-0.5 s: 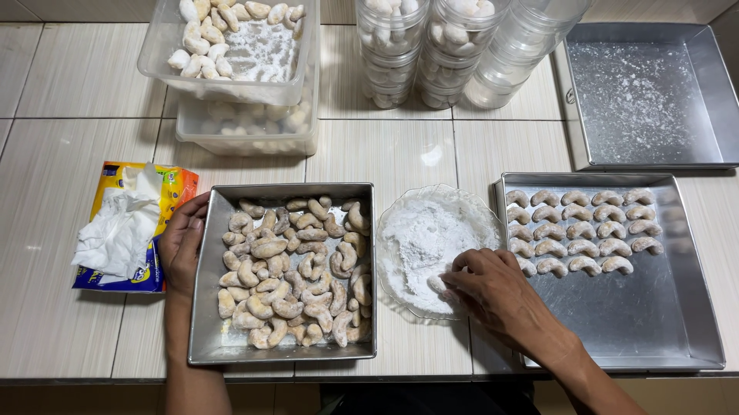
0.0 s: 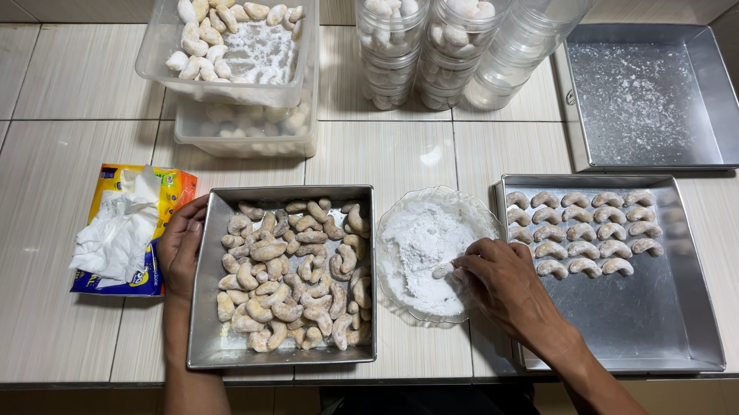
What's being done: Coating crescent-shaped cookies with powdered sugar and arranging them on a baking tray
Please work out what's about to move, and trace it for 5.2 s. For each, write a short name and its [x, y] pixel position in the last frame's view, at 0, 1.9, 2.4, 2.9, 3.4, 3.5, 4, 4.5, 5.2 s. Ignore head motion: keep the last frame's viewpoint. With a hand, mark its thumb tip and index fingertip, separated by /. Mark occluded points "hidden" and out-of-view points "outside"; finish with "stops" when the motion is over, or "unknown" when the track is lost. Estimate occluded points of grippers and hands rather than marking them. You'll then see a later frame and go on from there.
crescent-shaped cookie: [442, 271] [660, 260] [647, 261] [647, 260] [646, 259] [650, 260] stops
right hand: [458, 276]/[455, 272] [673, 269]/[676, 254] [665, 267]/[666, 257] [664, 264]/[665, 254] [663, 264]/[664, 251] [666, 266]/[667, 252] [528, 268]/[530, 264] [435, 260]/[427, 251] [331, 223]/[319, 211]

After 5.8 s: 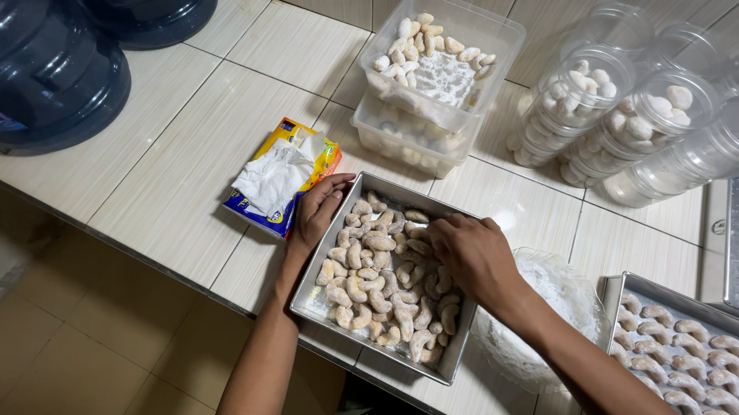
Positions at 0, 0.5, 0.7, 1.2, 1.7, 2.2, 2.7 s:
crescent-shaped cookie: hidden [515, 275] [558, 313] [553, 335] [534, 340] [515, 336] [523, 343]
right hand: [439, 245]/[437, 236] [519, 278]/[504, 258] [561, 323]/[554, 305] [559, 345]/[554, 331] [544, 350]/[535, 346] [530, 351]/[520, 341] [543, 354]/[528, 346]

